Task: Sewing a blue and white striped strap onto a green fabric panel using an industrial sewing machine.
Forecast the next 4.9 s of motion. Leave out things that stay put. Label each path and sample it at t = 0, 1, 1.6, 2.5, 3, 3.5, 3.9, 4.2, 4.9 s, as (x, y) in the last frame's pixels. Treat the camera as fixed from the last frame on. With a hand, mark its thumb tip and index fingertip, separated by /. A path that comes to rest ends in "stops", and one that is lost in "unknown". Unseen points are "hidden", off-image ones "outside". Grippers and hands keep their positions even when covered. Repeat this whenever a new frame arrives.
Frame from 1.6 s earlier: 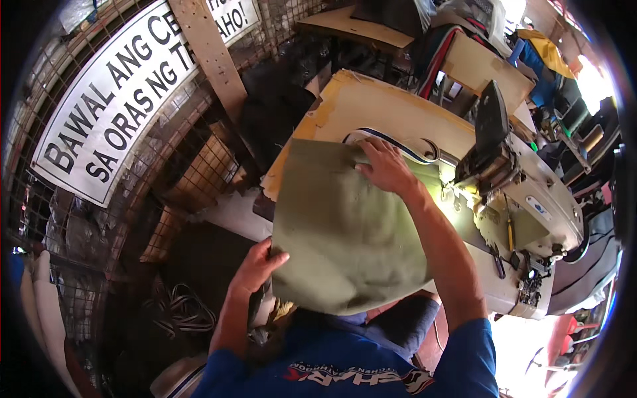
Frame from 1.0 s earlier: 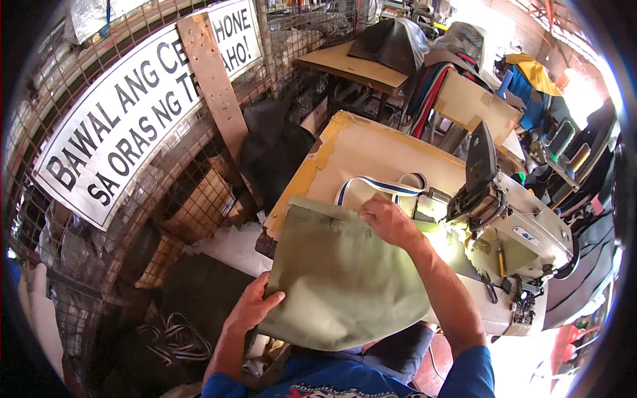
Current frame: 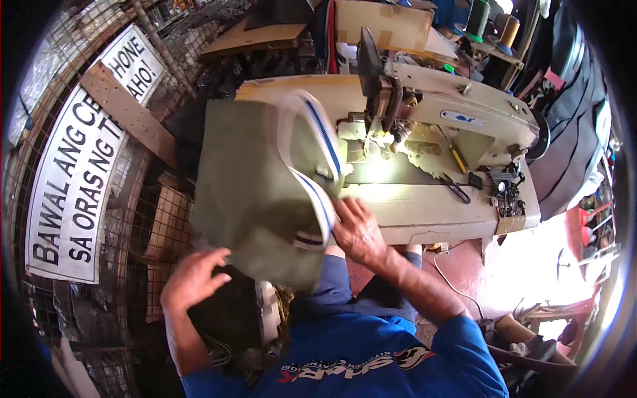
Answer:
green fabric panel with striped handle: (264, 189) (287, 198) (285, 193) (288, 208) (296, 203) (300, 198) (302, 196) (300, 198) (303, 194)
left hand: (226, 272)/(224, 250) (257, 181)/(250, 181) (366, 186)/(359, 162) (353, 175)/(359, 166) (358, 172)/(364, 155) (357, 172)/(361, 157) (359, 143)/(353, 115) (352, 170)/(364, 147) (354, 173)/(362, 157)
right hand: (331, 226)/(325, 207) (331, 238)/(322, 211) (328, 248)/(320, 222) (363, 223)/(356, 205) (369, 195)/(367, 172) stops

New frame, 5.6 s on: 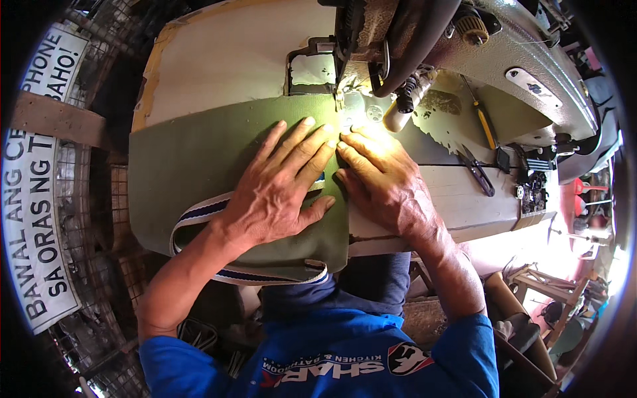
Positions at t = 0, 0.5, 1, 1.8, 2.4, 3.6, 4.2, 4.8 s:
green fabric panel with striped handle: (237, 183) (239, 170) (239, 167) (238, 152) (236, 154) (231, 101) (231, 95) (234, 61)
left hand: (329, 193)/(334, 140) (326, 165)/(332, 116) (328, 181)/(334, 134) (325, 140)/(329, 95) (331, 215)/(335, 178) (329, 170)/(339, 125) (327, 168)/(334, 126) (325, 115)/(325, 83)
right hand: (346, 176)/(344, 147) (348, 171)/(345, 142) (348, 171)/(346, 143) (348, 169)/(346, 139) (347, 167)/(346, 139) (350, 168)/(348, 141) (354, 201)/(352, 176) (372, 171)/(377, 137)

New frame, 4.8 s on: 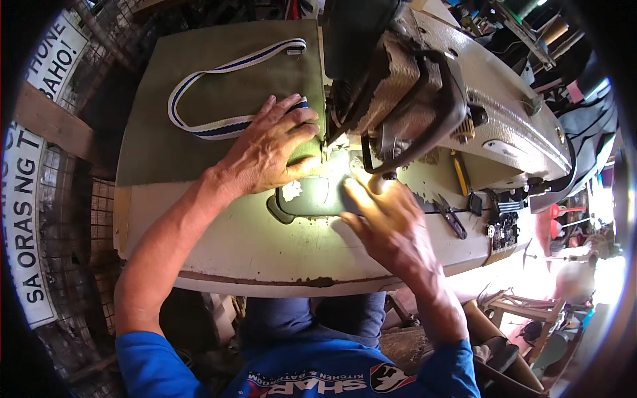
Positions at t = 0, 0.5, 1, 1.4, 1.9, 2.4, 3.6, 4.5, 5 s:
green fabric panel with striped handle: (229, 99) (230, 84) (231, 84) (225, 84) (176, 148) (165, 190) (181, 192) (219, 195) (227, 197)
left hand: (311, 162)/(312, 130) (318, 139)/(320, 102) (315, 131)/(333, 122) (316, 133)/(330, 120) (265, 113)/(264, 92) (220, 145)/(210, 132) (224, 169)/(222, 159) (135, 267)/(124, 250) (211, 152)/(209, 127)
right hand: (352, 220)/(359, 189) (580, 136)/(579, 126) (569, 152)/(568, 135) (556, 184)/(564, 174) (559, 142)/(556, 122) (556, 187)/(570, 180) (310, 186)/(316, 180) (316, 246)/(327, 215) (440, 236)/(455, 213)

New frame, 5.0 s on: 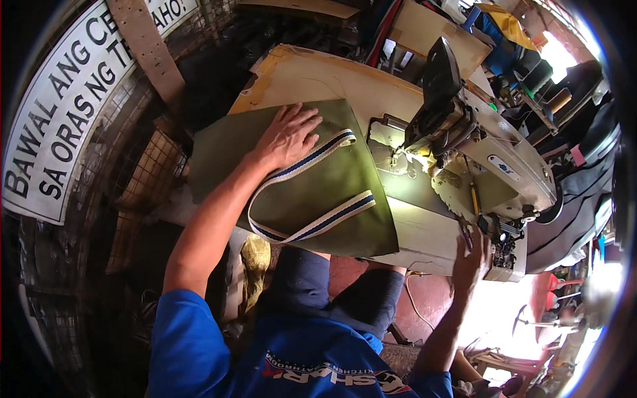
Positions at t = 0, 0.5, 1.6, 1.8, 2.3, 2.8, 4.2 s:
green fabric panel with striped handle: (297, 179) (314, 217) (318, 215) (316, 217) (316, 217) (307, 213) (142, 355)
dark thread snips: (466, 235) (444, 219) (347, 130) (361, 138) hidden hidden hidden
left hand: (313, 135)/(315, 118) (333, 148)/(345, 128) (335, 119)/(331, 120) (330, 101)/(329, 102) (186, 132)/(168, 116) (246, 246)/(253, 242) (160, 335)/(138, 322)
right hand: (456, 239)/(468, 222) (451, 229)/(449, 220) (343, 132)/(353, 133) (358, 147)/(365, 143) (443, 214)/(447, 200) (391, 215)/(396, 201) (250, 284)/(244, 277)

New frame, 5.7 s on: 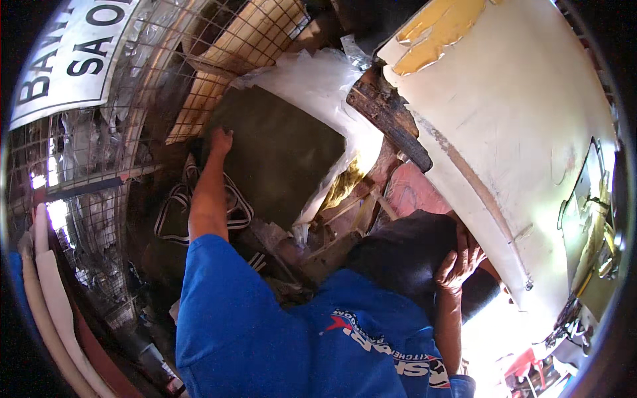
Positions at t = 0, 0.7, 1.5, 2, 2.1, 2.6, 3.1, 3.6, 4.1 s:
plain green fabric panel: (279, 151) (274, 182) (331, 346) (553, 26) (537, 30) (495, 150) (523, 233) (508, 208) (511, 189)
left hand: (232, 132)/(223, 127) (245, 155)/(242, 152) (116, 189)/(130, 153) (560, 150)/(573, 130) (555, 141)/(568, 131) (518, 221)/(544, 198) (532, 216)/(562, 187) (532, 230)/(556, 200) (548, 196)/(571, 168)
right hand: (452, 249)/(461, 225) (433, 240)/(439, 221) (355, 357)/(383, 341) (465, 285)/(474, 275) (475, 279)/(486, 265) (436, 250)/(426, 208) (507, 338)/(526, 320) (540, 290)/(568, 286) (556, 255)/(574, 236)

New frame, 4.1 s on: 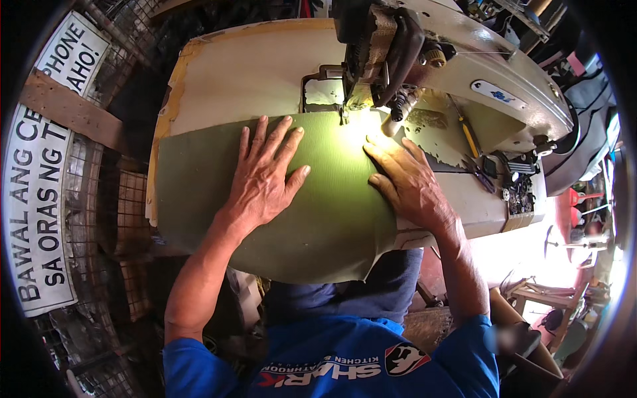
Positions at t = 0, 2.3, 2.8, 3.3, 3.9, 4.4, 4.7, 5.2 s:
blue and white striped strap: hidden outside outside (195, 394) outside (273, 188) (381, 138) (315, 153)
left hand: (302, 166)/(297, 127) (224, 389)/(212, 384) (222, 389)/(212, 388) (221, 390)/(206, 379) (250, 376)/(261, 361) (144, 219)/(158, 207) unknown

